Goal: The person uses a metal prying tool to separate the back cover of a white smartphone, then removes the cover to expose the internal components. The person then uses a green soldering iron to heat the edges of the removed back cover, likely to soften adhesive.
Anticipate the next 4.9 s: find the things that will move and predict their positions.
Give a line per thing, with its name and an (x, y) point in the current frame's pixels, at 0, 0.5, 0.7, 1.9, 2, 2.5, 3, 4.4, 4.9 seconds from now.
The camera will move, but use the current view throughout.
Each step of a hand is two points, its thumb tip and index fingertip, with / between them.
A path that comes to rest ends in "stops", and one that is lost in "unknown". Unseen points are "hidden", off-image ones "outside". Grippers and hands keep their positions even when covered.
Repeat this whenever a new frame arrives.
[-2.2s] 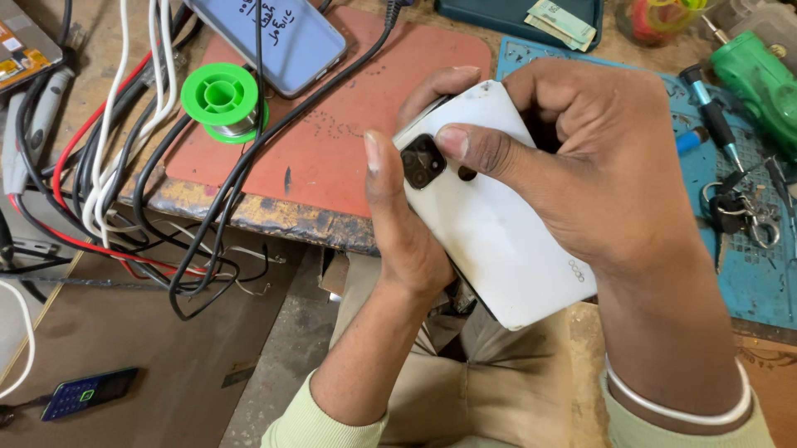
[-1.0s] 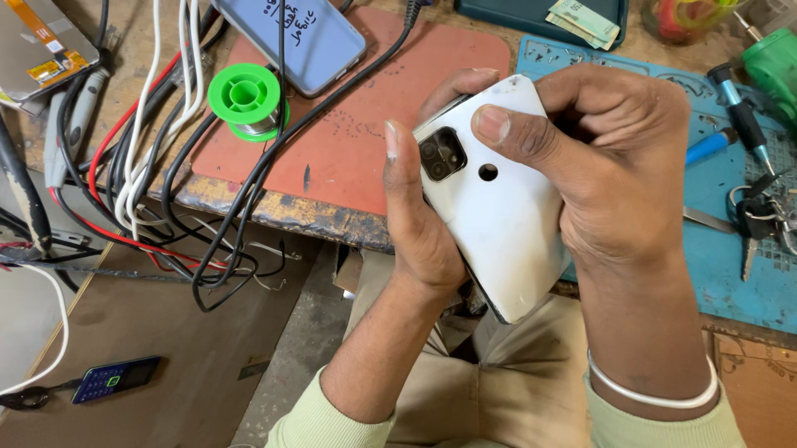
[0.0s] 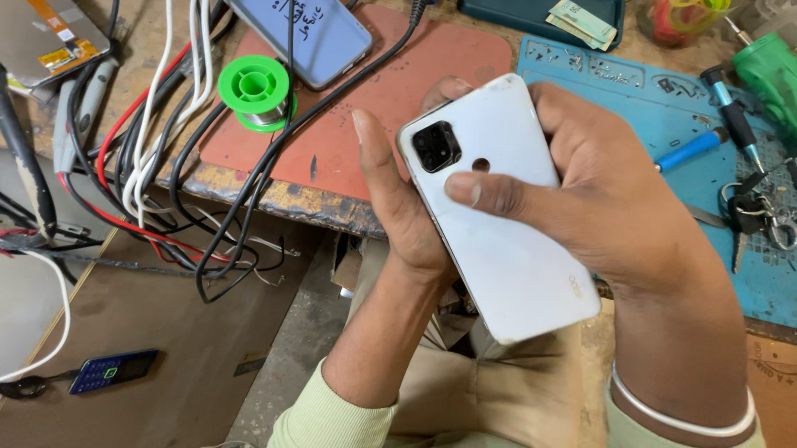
white phone back cover with grey inside: (498, 214) (492, 246) (495, 248) outside (764, 118) (648, 152) (542, 116) (416, 107) (394, 83)
smartphone body: (483, 218) (474, 249) (479, 250) (436, 152) (445, 130) (515, 165) stops
green-handled tool with metal tip: (770, 75) (770, 75) (770, 75) (770, 75) (770, 75) (770, 75) (770, 75) outside (596, 320)
left hand: (361, 119)/(465, 113) (418, 108)/(449, 169) (422, 115)/(466, 159) (328, 58)/(379, 55) (351, 39)/(385, 20) (505, 89)/outside (569, 152)/outside (327, 116)/(446, 53) (318, 115)/(451, 39)
right hand: (476, 167)/(477, 136) (453, 159)/(460, 152) (458, 161)/(467, 159) outside (789, 188)/outside (631, 248)/(664, 260) (756, 182)/(731, 137) outside (608, 328)/(593, 270)

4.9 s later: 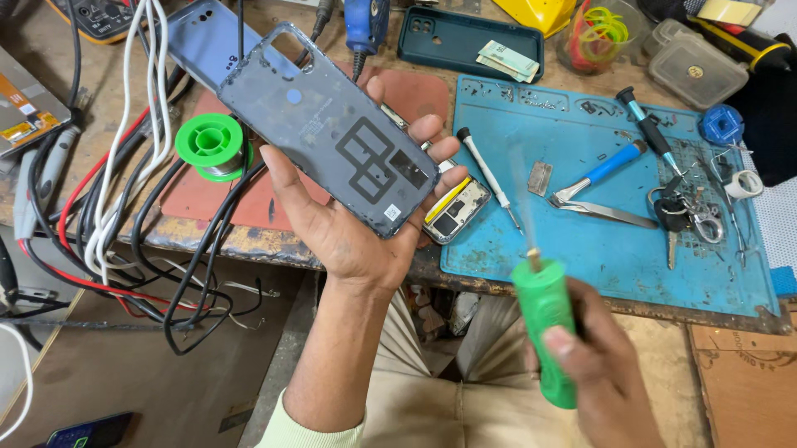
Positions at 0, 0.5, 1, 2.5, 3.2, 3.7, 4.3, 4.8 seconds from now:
green-handled tool with metal tip: (548, 326) (486, 354) (491, 346) (493, 341) (497, 336) (498, 334) stops
right hand: (556, 332)/(541, 278) (488, 375)/(494, 318) (491, 365)/(503, 316) (493, 362)/(505, 313) (498, 356)/(512, 309) (499, 354)/(517, 309) (500, 355)/(514, 306) (505, 351)/(518, 303)

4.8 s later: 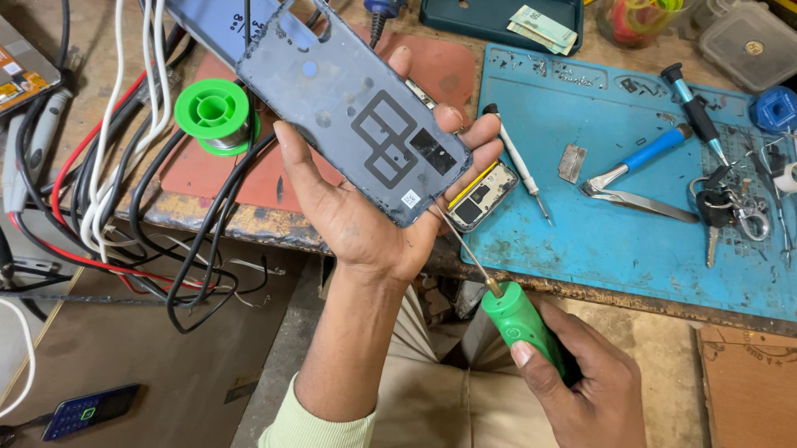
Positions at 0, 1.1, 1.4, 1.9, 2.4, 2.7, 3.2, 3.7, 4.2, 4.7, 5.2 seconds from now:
white phone back cover with grey inside: (352, 107) (356, 107) (359, 110) (362, 119) (357, 125) (358, 125) (353, 125) (355, 125) (359, 125) (370, 126) (404, 126)
green-handled tool with metal tip: (523, 330) (542, 328) (549, 339) (534, 334) (526, 342) (539, 338) (534, 346) (543, 341) (549, 335) (549, 330) (558, 324)
left hand: (271, 132)/(406, 64) (274, 131)/(413, 66) (274, 130)/(416, 77) (278, 127)/(421, 93) (273, 127)/(421, 119) (272, 129)/(422, 124) (266, 133)/(423, 118) (268, 135)/(423, 125) (272, 134)/(434, 127) (285, 127)/(448, 124) (319, 112)/(488, 141)
right hand: (522, 348)/(537, 297) (541, 345)/(552, 299) (545, 355)/(551, 300) (538, 354)/(549, 305) (533, 366)/(542, 315) (543, 362)/(552, 310) (538, 371)/(547, 319) (545, 365)/(555, 314) (552, 361)/(565, 311) (549, 350)/(562, 297) (557, 345)/(568, 292)

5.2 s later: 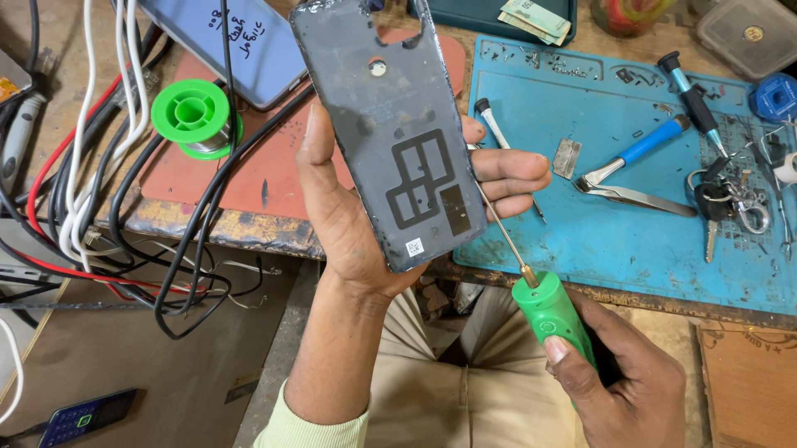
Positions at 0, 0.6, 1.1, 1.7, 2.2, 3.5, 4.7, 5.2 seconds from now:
white phone back cover with grey inside: (387, 128) (395, 133) (405, 135) (374, 130) (363, 127) (350, 130) stops
green-handled tool with metal tip: (552, 324) (552, 310) (555, 307) (519, 340) (523, 356) (497, 363) (498, 356) (490, 355)
left hand: (299, 115)/(474, 143) (313, 117)/(483, 148) (313, 119)/(477, 146) (288, 124)/(455, 145) (278, 133)/(443, 122) (263, 142)/(419, 107) (265, 137)/(421, 110) (265, 137)/(425, 109)
right hand: (551, 345)/(562, 291) (552, 330)/(563, 281) (557, 330)/(566, 280) (520, 367)/(533, 314) (522, 377)/(528, 320) (483, 378)/(493, 332) (484, 370)/(500, 321) (480, 372)/(493, 321)

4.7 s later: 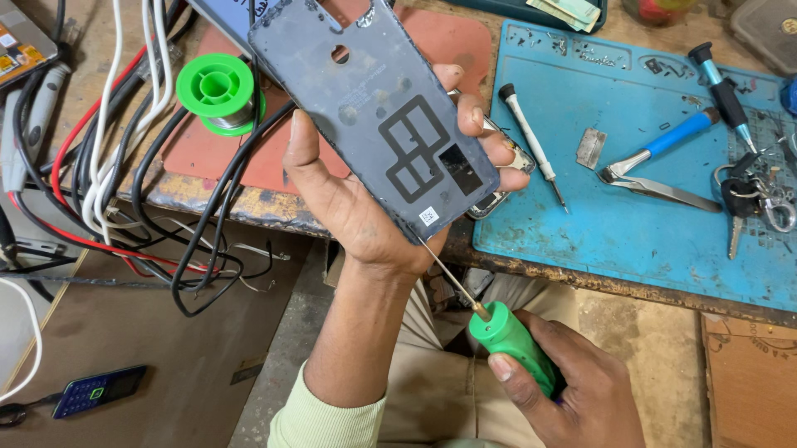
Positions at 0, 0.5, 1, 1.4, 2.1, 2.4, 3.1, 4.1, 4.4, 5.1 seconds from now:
green-handled tool with metal tip: (511, 346) (502, 345) (505, 342) (505, 344) (500, 343) (501, 340) (496, 332) (519, 348) (508, 352) (540, 333)
right hand: (496, 360)/(513, 312) (492, 361)/(506, 311) (489, 355)/(505, 306) (491, 359)/(508, 313) (490, 359)/(507, 311) (488, 356)/(502, 310) (482, 348)/(492, 303) (507, 365)/(524, 320) (500, 372)/(516, 326) (538, 345)/(546, 303)

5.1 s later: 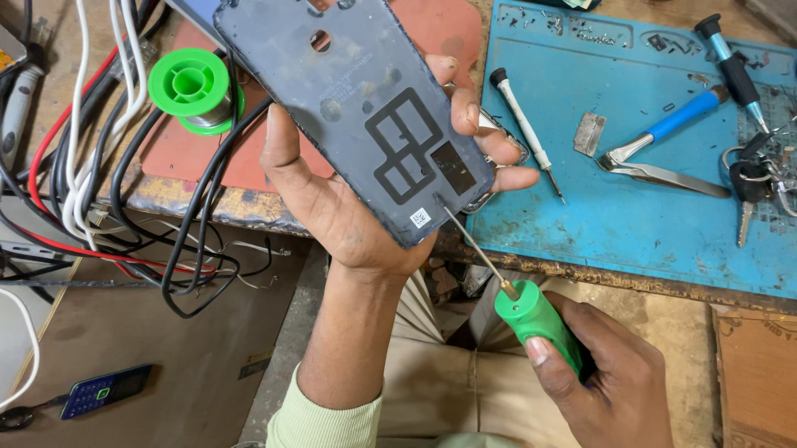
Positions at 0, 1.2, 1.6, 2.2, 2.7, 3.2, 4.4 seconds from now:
green-handled tool with metal tip: (537, 327) (523, 329) (505, 345) (554, 331) (567, 327) (537, 340) (539, 330)
left hand: (263, 118)/(446, 84) (265, 111)/(436, 106) (262, 114)/(433, 103) (263, 111)/(434, 100) (273, 106)/(448, 93) (270, 109)/(448, 81) (268, 106)/(428, 85)
right hand: (535, 340)/(543, 297) (518, 344)/(529, 299) (502, 362)/(515, 313) (561, 349)/(556, 305) (557, 330)/(558, 304) (538, 355)/(539, 309) (539, 343)/(543, 300)

